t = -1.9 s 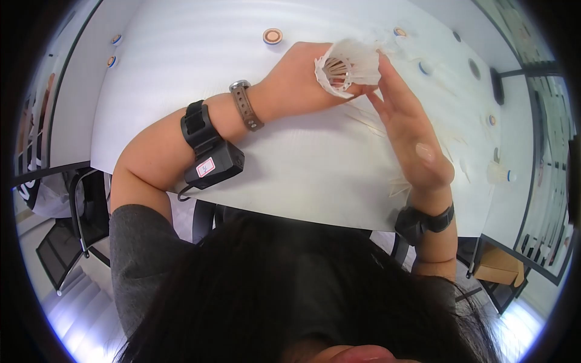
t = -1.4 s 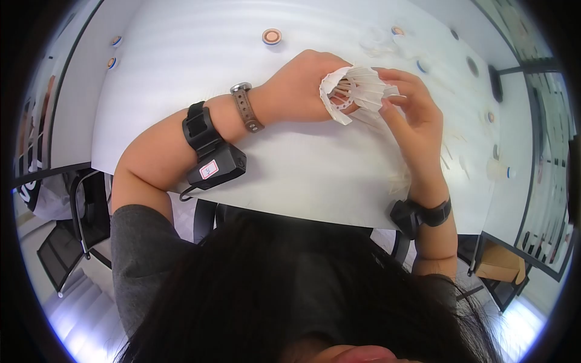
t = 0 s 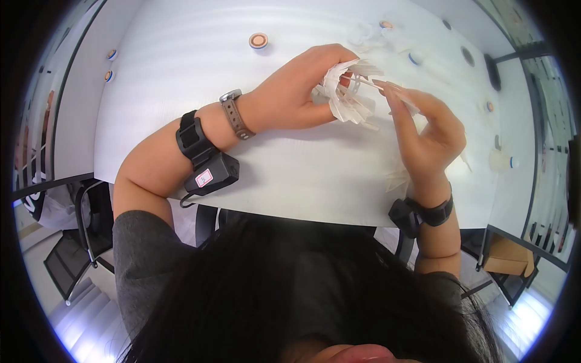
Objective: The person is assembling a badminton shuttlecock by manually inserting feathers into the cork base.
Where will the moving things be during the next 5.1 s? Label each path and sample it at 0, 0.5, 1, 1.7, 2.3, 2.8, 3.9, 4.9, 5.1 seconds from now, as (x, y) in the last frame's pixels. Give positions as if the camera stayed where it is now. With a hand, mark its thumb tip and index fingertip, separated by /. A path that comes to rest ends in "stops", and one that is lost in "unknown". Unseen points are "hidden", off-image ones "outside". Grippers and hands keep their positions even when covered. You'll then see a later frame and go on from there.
white feather shuttlecock: (349, 91) (346, 84) (354, 99) (356, 102) (354, 103) (355, 101) (347, 97) (311, 25) (315, 28)
white feather: (386, 92) (381, 93) (388, 94) (383, 97) (380, 98) (381, 96) (371, 93) hidden hidden
left hand: (347, 110)/(359, 74) (347, 100)/(356, 65) (349, 110)/(378, 75) (350, 119)/(369, 91) (348, 121)/(370, 89) (347, 121)/(367, 88) (341, 116)/(361, 80) (337, 40)/(331, 33) (341, 49)/(334, 32)
right hand: (389, 97)/(395, 91) (384, 100)/(386, 92) (382, 97)/(383, 92) (376, 100)/(379, 103) (371, 100)/(376, 108) (373, 97)/(372, 97) (364, 93)/(363, 98) (345, 140)/(350, 101) (347, 134)/(355, 98)

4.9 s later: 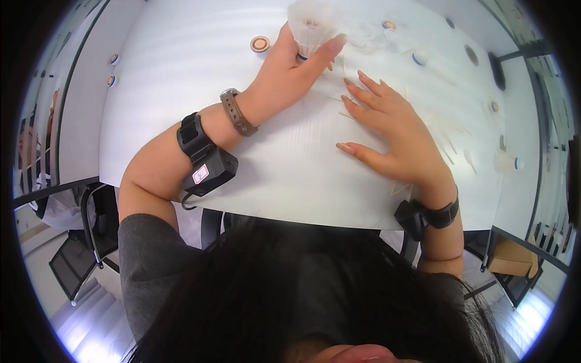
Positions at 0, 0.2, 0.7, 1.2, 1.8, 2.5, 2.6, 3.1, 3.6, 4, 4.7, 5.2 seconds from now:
white feather shuttlecock: (311, 27) (315, 30) (306, 29) (331, 66) (334, 77) (337, 68) (339, 69) (347, 86) (344, 89) (347, 97) (349, 100) (348, 105)
white feather: (345, 73) (345, 79) (365, 74) (378, 79) (385, 83) (399, 97) (399, 98) (377, 97) (388, 102) (383, 104) (378, 104) (373, 104)
left hand: (338, 43)/(332, 35) (342, 51)/(335, 34) (346, 61)/(328, 35) (348, 85)/(345, 62) (345, 94)/(343, 79) (348, 87)/(346, 57) (343, 90)/(346, 63) (347, 95)/(356, 69) (346, 97)/(364, 68) (346, 106)/(369, 77) (344, 113)/(366, 84) (341, 114)/(367, 83)
right hand: (347, 144)/(353, 104) (350, 137)/(358, 101) (384, 99)/(375, 79) (420, 84)/(397, 78) (419, 83)/(397, 71) (395, 97)/(397, 91) (394, 101)/(397, 93) (383, 104)/(385, 96) (381, 100)/(383, 107) (373, 105)/(378, 112) (367, 106)/(376, 114) (359, 105)/(368, 116)

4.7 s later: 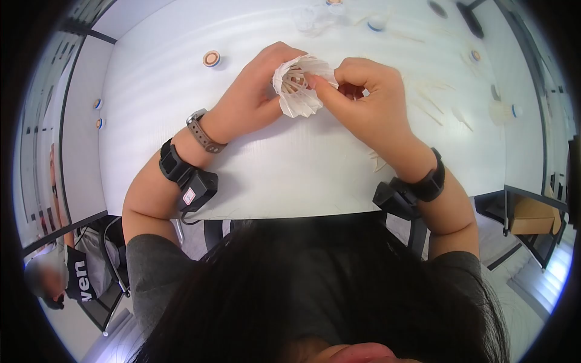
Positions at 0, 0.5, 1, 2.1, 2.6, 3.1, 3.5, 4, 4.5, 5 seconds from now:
white feather shuttlecock: (301, 85) (301, 90) (242, 35) (292, 76) (292, 84) (284, 74) (289, 61) (296, 71) (299, 80) (299, 78)
white feather: hidden hidden (310, 83) (344, 71) (349, 58) (339, 62) (344, 66) (335, 70) (327, 73) (322, 74)
left hand: (302, 99)/(313, 64) (299, 101)/(312, 63) (267, 43)/(267, 38) (300, 87)/(293, 63) (299, 98)/(292, 73) (295, 82)/(288, 55) (287, 70)/(288, 38) (291, 75)/(306, 43) (299, 88)/(313, 51) (298, 89)/(307, 55)
right hand: (315, 85)/(330, 90) (308, 87)/(325, 96) (317, 95)/(323, 82) (350, 45)/(354, 71) (354, 44)/(354, 62) (333, 57)/(338, 71) (348, 62)/(351, 80) (332, 69)/(339, 81) (325, 73)/(332, 82) (324, 76)/(345, 92)

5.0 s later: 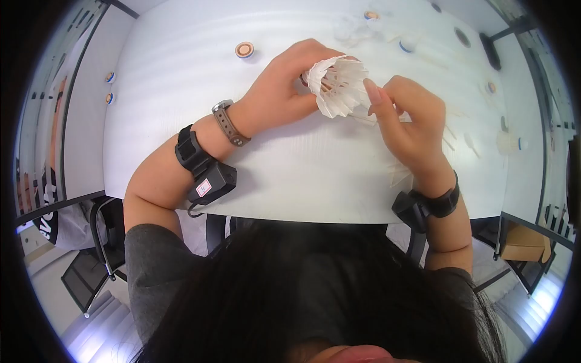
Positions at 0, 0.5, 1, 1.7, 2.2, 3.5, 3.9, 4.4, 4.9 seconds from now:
left hand: (332, 96)/(348, 65) (332, 96)/(345, 66) (333, 97)/(337, 68) (333, 97)/(340, 68) (327, 100)/(341, 71) (326, 98)/(341, 71) (327, 97)/(340, 70) (329, 98)/(341, 73) (327, 98)/(339, 76)
right hand: (366, 89)/(382, 108) (358, 94)/(381, 108) (362, 88)/(372, 105) (363, 89)/(379, 108) (368, 92)/(375, 103) (360, 94)/(377, 110) (359, 95)/(373, 107) (360, 92)/(373, 106) (353, 96)/(363, 111)

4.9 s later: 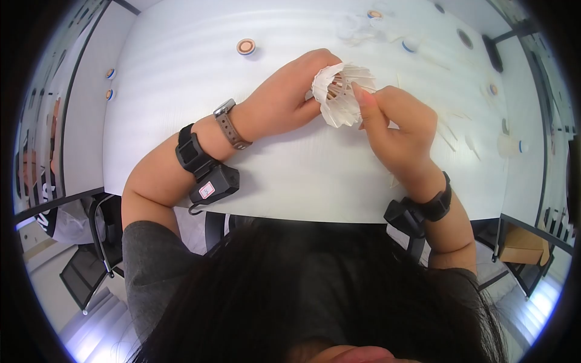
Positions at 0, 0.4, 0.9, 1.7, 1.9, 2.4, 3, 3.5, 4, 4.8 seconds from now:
white feather shuttlecock: (341, 93) (344, 92) (349, 90) (371, 98) (364, 93) (358, 103) (351, 99) (344, 113) (342, 127) (342, 127)
left hand: (329, 97)/(342, 75) (332, 99)/(342, 74) (338, 110)/(346, 82) (340, 139)/(355, 46) (341, 127)/(361, 50) (342, 125)/(368, 68) (347, 128)/(353, 72) (345, 146)/(373, 66) (348, 141)/(369, 99) (353, 150)/(386, 83)
right hand: (356, 96)/(366, 111) (364, 88)/(374, 105) (340, 131)/(357, 57) (358, 108)/(369, 68) (360, 111)/(363, 62) (340, 125)/(348, 69) (336, 126)/(355, 49) (340, 133)/(340, 94) (343, 136)/(332, 95) (344, 132)/(336, 107)

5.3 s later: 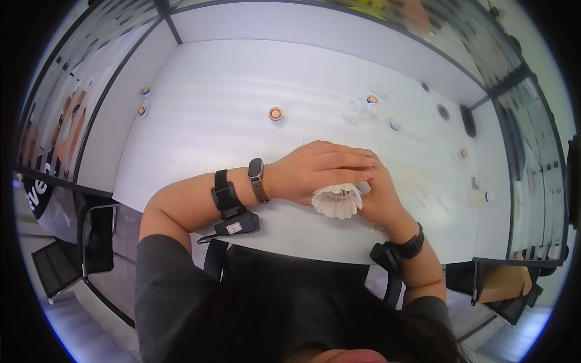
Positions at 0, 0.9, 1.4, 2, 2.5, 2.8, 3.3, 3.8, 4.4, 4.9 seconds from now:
white feather shuttlecock: (338, 199) (334, 209) (331, 211) (327, 218) (325, 224) (334, 227) (349, 197) (336, 195) (362, 177) (412, 183)
left hand: (346, 200)/(369, 177) (344, 217)/(355, 203) (343, 218)/(340, 210) (340, 226)/(337, 220) (340, 233)/(340, 227) (344, 252)/(363, 229) (342, 234)/(378, 148) (363, 208)/(364, 194) (270, 163)/(299, 13) (155, 128)/(177, 134)
right hand: (336, 191)/(335, 165) (330, 206)/(329, 186) (328, 209)/(326, 189) (328, 205)/(322, 186) (328, 201)/(326, 177) (336, 197)/(331, 177) (337, 192)/(338, 167) (335, 192)/(336, 174) (360, 186)/(356, 160) (429, 196)/(427, 168)

